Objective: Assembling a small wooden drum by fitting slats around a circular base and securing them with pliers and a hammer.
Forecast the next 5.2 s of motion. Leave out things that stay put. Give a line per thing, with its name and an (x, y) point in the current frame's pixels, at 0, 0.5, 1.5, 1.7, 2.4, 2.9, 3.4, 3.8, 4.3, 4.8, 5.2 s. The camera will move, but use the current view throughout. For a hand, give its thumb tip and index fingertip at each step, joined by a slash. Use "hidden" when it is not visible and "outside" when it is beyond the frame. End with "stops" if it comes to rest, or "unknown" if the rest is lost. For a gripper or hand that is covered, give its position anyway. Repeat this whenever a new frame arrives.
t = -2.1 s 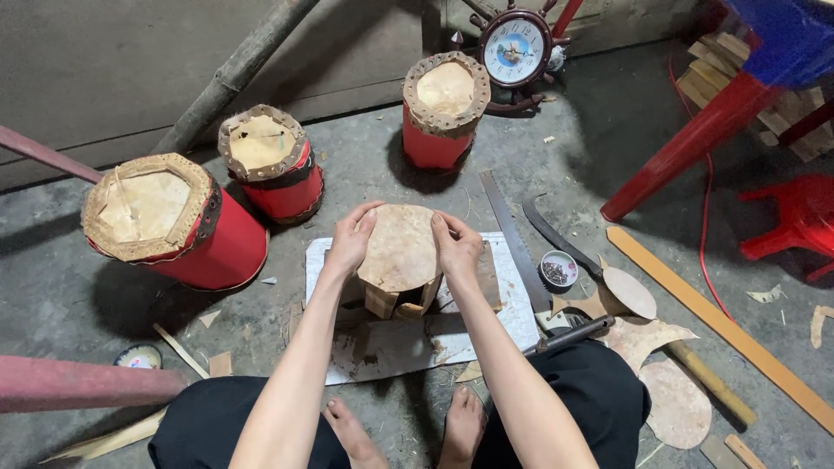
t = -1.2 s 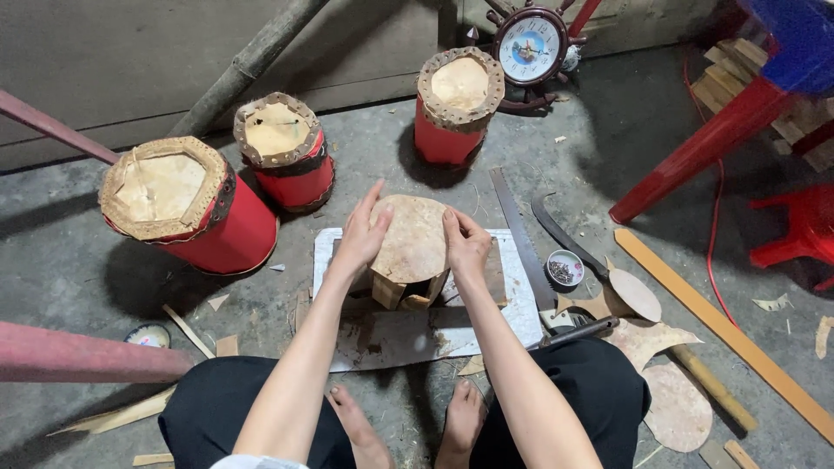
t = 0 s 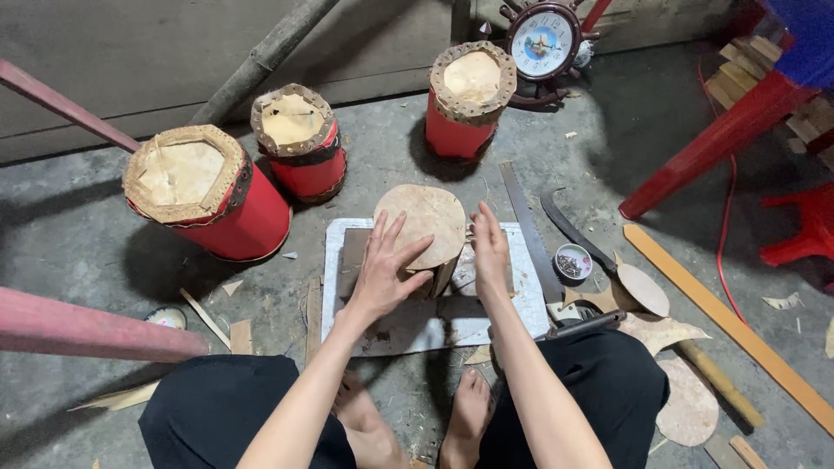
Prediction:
wooden slat drum body: (435, 279) (442, 283) (419, 284) stops
left hand: (432, 275)/(432, 239) (437, 283)/(428, 234) (417, 297)/(375, 221) (417, 295)/(374, 222) (414, 294)/(372, 223) (412, 294)/(373, 224) (403, 295)/(372, 227) (418, 293)/(375, 222) (387, 301)/(360, 227) (354, 295)/(349, 260) (470, 415)/(446, 346)
right hand: (478, 215)/(481, 203) (425, 291)/(471, 229) (412, 299)/(457, 234) (413, 299)/(457, 233) (411, 298)/(458, 232) (408, 298)/(458, 232) (413, 298)/(458, 232) (417, 299)/(462, 234) (433, 311)/(462, 260) (413, 356)/(417, 302) (450, 313)/(403, 298)

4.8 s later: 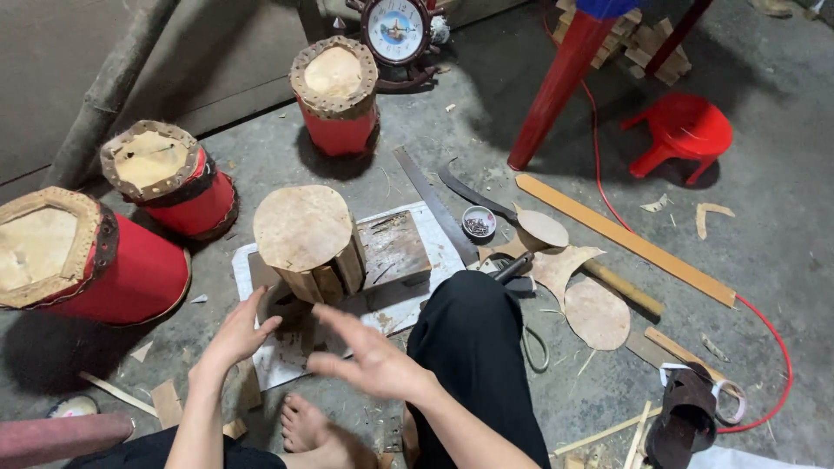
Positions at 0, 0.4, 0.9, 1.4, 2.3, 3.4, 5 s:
left hand: (274, 322)/(261, 288) (395, 401)/(357, 344) (372, 359)/(348, 327) (328, 411)/(293, 393) (423, 358)/(430, 353) outside outside
right hand: (316, 364)/(318, 310) (355, 310)/(306, 310) (365, 357)/(347, 345) (385, 331)/(357, 309) (372, 319)/(358, 312) (387, 314)/(374, 306) (379, 318)/(365, 311)

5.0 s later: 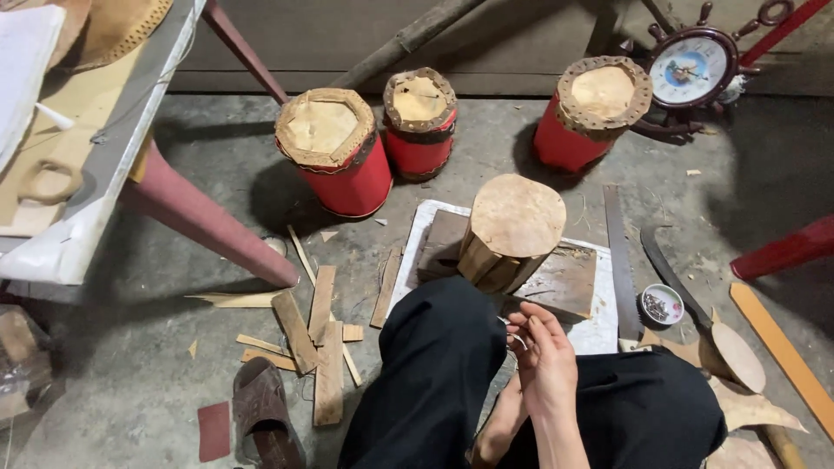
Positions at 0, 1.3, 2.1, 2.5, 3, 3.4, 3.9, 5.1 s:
round hide drumhead: (517, 215) (517, 215) (510, 220) (503, 226) (506, 229) (503, 227) (507, 228) (518, 226)
left hand: (37, 256)/(48, 243) (470, 287)/(448, 214) (479, 181)/(490, 176) (481, 198)/(489, 182) (482, 197)/(489, 191) stops
right hand: (535, 320)/(525, 306) (506, 286)/(557, 235) (564, 199)/(554, 196) (556, 202)/(538, 197) (561, 201)/(537, 195) (549, 210)/(538, 195) (562, 206)/(546, 195) (550, 230)/(550, 219)

